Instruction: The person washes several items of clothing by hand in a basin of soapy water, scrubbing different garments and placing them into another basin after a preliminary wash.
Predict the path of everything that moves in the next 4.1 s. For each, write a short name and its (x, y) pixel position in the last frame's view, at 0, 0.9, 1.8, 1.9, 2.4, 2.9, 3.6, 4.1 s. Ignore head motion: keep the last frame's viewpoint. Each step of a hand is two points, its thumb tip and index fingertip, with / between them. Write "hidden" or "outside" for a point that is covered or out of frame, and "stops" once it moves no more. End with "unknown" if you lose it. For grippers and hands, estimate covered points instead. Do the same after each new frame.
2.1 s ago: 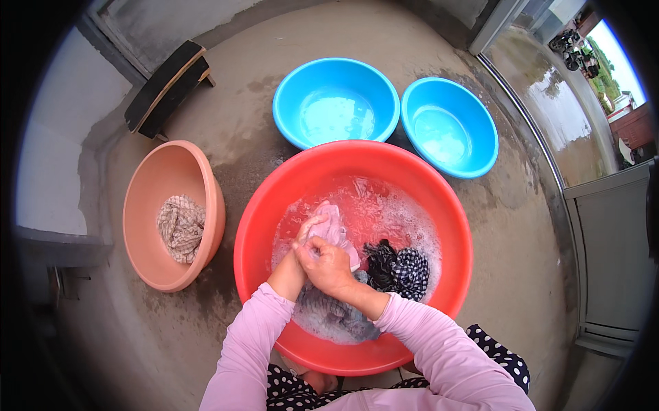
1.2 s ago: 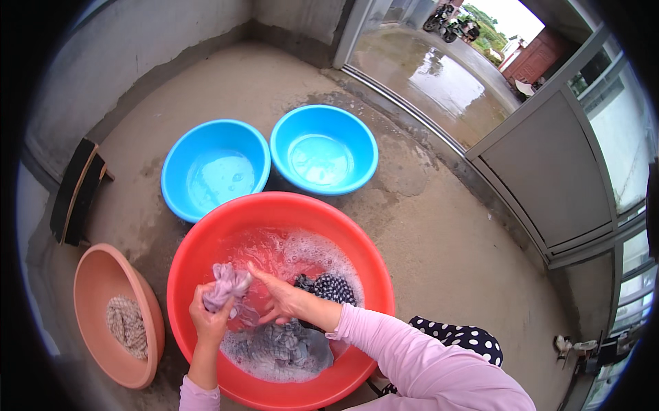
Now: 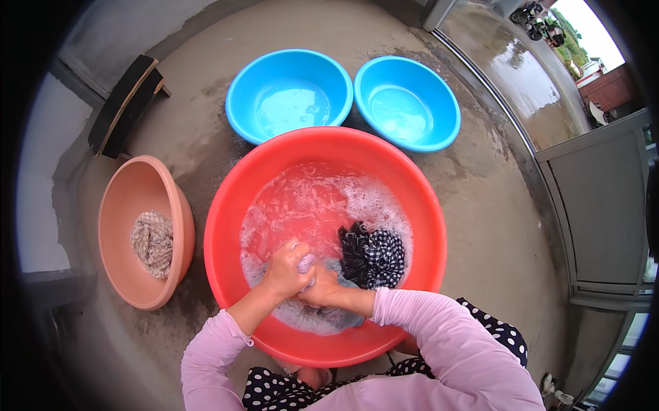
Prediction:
light pink garment: (307, 266) (158, 231) stops
black garment: (354, 252) (339, 277) (312, 219) (312, 208) (325, 228) (303, 215) (309, 222) (311, 241)
left hand: (310, 265)/(306, 256) (335, 279)/(343, 241) (302, 223)/(290, 204) (303, 197)/(304, 191) (320, 228)/(312, 211) (283, 192)/(295, 190) (306, 224)/(288, 201) (298, 217)/(301, 218)
right hand: (289, 300)/(294, 273) (363, 255)/(375, 261) (328, 223)/(337, 200) (312, 222)/(326, 200) (333, 202)/(344, 211) (282, 235)/(295, 227) (317, 220)/(332, 208) (310, 208)/(316, 216)

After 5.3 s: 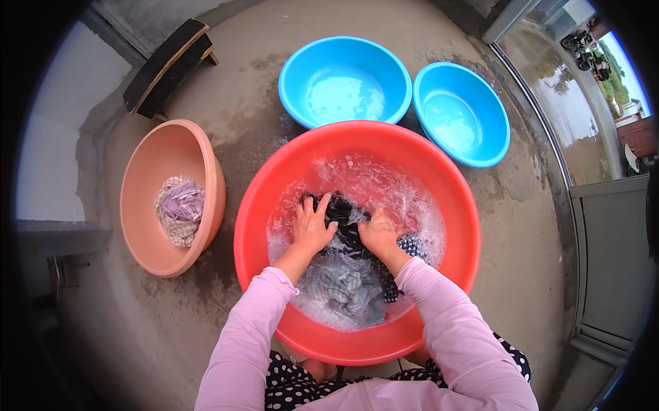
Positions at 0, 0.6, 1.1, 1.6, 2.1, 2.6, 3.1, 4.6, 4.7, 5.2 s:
black garment: (343, 221) (350, 225) (335, 205) (339, 212) (341, 212) (316, 222) (332, 219) (332, 230) (328, 220) (323, 212)
left hand: (335, 222)/(327, 192) (352, 222)/(345, 207) (322, 184)/(327, 182) (307, 203)/(301, 189) (322, 237)/(326, 232) (271, 189)/(281, 182) (318, 209)/(313, 196) (323, 198)/(320, 188) (318, 213)/(321, 189) (314, 199)/(322, 205)
right hand: (360, 218)/(376, 208) (365, 195)/(367, 206) (315, 216)/(324, 217) (373, 186)/(373, 194) (366, 246)/(366, 214) (357, 233)/(356, 226) (347, 215)/(359, 203) (353, 203)/(357, 212) (340, 227)/(355, 217) (310, 224)/(317, 231)

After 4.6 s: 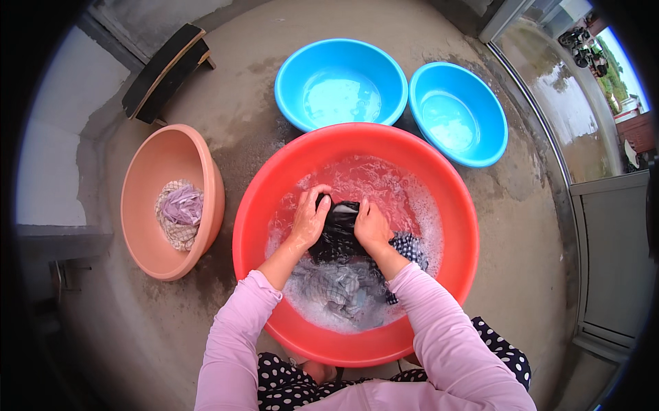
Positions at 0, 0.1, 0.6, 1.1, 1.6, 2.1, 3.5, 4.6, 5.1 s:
black garment: (339, 231) (335, 220) (330, 212) (342, 226) (350, 242) (344, 209) (353, 222) (366, 240) (340, 271)
left hand: (329, 199)/(327, 189) (325, 214)/(328, 189) (321, 200)/(329, 206) (331, 214)/(324, 191) (349, 205)/(351, 210) (333, 189)/(337, 183) (348, 209)/(335, 185) (377, 274)/(368, 234) (355, 237)/(366, 245)
right hand: (360, 204)/(364, 213) (347, 228)/(362, 218) (317, 224)/(323, 232) (359, 207)/(378, 199) (360, 202)/(359, 214) (333, 212)/(341, 212) (374, 199)/(380, 209) (370, 193)/(359, 212) (329, 275)/(337, 267)

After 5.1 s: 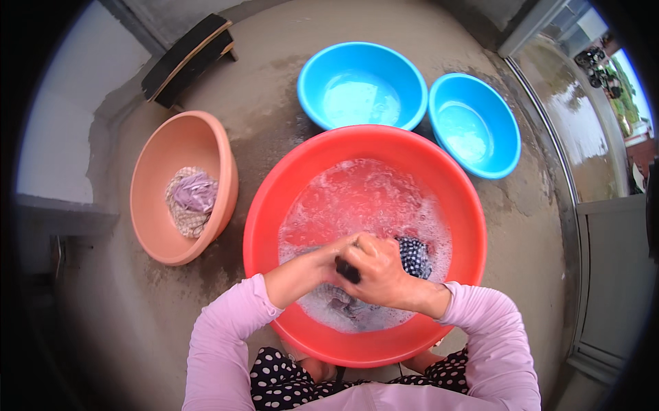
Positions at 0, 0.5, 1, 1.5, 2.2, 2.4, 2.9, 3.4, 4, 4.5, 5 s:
black garment: (348, 270) (216, 174) (190, 158) stops
grey checked garment: (344, 301) (344, 301) (341, 285) (342, 286) (355, 269) (356, 268) (371, 202) (389, 274) (356, 215) (351, 219) (359, 221)
left hand: (367, 236)/(378, 246) (178, 158)/(195, 152) (329, 271)/(334, 257) (299, 304)/(302, 292) (343, 289)/(339, 257) (376, 269)/(375, 241) (362, 224)/(354, 177) (349, 258)/(345, 168) (333, 207)/(324, 180) (338, 189)/(347, 192) (340, 221)/(343, 189)
right hand: (340, 272)/(349, 263) (362, 222)/(378, 195) (358, 295)/(357, 273) (384, 277)/(390, 257) (391, 266)/(389, 259) (373, 261)/(379, 248) (359, 253)/(361, 233) (396, 333)/(371, 278) (386, 216)/(397, 196) (325, 238)/(337, 223) (367, 224)/(387, 210)

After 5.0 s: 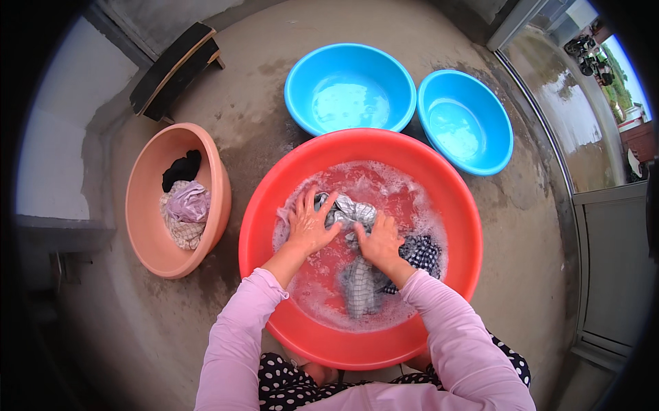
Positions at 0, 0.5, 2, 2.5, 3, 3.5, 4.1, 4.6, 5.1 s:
grey checked garment: (351, 226) (343, 229) (340, 231) (350, 232) (345, 226) (353, 225) (341, 224) (352, 229) (346, 245)
left hand: (334, 226)/(334, 193) (334, 202)/(346, 205) (336, 208)/(317, 193) (344, 213)/(342, 209) (335, 192)/(352, 202) (336, 227)/(331, 197) (334, 216)/(348, 211) (347, 217)/(330, 197) (333, 218)/(334, 210)
right hand: (360, 227)/(380, 212) (321, 242)/(328, 244) (344, 226)/(359, 214) (362, 210)/(364, 217) (324, 243)/(336, 231) (370, 221)/(385, 215) (328, 226)/(332, 230) (361, 214)/(383, 208) (355, 208)/(359, 217)

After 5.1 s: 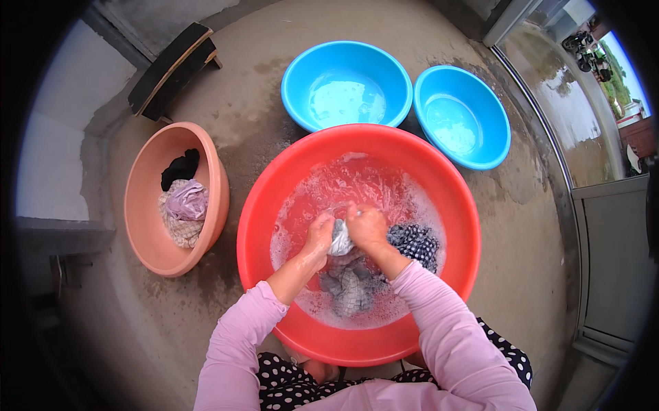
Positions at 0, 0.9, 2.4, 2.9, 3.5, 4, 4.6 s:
grey checked garment: (343, 241) (344, 235) (324, 273) (321, 241) (335, 226) (346, 222) (337, 224)
left hand: (329, 214)/(331, 207) (335, 213)/(332, 201) (316, 294)/(327, 270) (295, 234)/(297, 216) (323, 189)/(332, 192) (337, 211)/(329, 188) (332, 209)/(344, 207)
right hand: (351, 204)/(355, 214) (360, 202)/(367, 212) (333, 273)/(340, 239) (359, 232)/(358, 230) (320, 230)/(340, 210) (359, 216)/(377, 209) (327, 218)/(335, 225)

